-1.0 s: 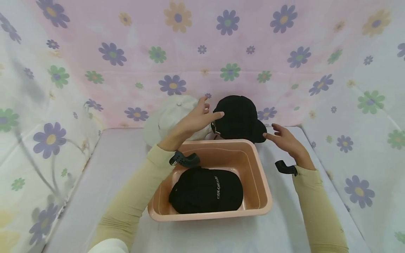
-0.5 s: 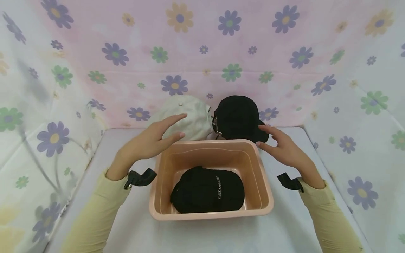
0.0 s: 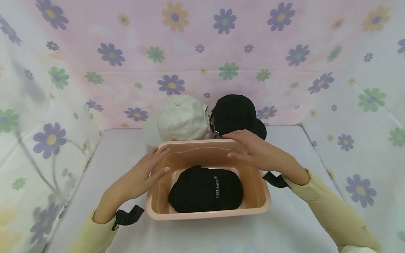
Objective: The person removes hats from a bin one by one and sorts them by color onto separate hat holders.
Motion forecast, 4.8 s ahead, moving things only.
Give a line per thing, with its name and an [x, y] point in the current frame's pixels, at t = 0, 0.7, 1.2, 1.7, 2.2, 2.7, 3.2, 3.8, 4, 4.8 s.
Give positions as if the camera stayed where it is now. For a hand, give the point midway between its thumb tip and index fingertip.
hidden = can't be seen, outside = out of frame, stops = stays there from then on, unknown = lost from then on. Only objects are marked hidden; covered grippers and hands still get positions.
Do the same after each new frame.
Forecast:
black baseball cap with white lettering: [205, 190] [205, 190] [204, 194] [205, 193] [206, 193] [206, 193] [204, 192] [201, 189] [201, 184] [241, 112]
right hand: [221, 147] [184, 181] [177, 188] [176, 195] [180, 194] [184, 193] [188, 188] [197, 174] [202, 164] [256, 86]

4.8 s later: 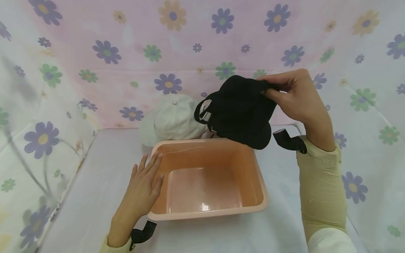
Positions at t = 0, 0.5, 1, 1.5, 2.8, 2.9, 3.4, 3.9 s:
black baseball cap with white lettering: [239, 111] [233, 112] [231, 114] [231, 115] [233, 114] [233, 114] [234, 114] [235, 110]
left hand: [160, 165] [159, 165] [159, 165] [160, 165] [204, 105] [206, 106] [200, 105] [204, 105]
right hand: [254, 86] [235, 89] [224, 100] [225, 102] [250, 112] [251, 113] [258, 121] [260, 119]

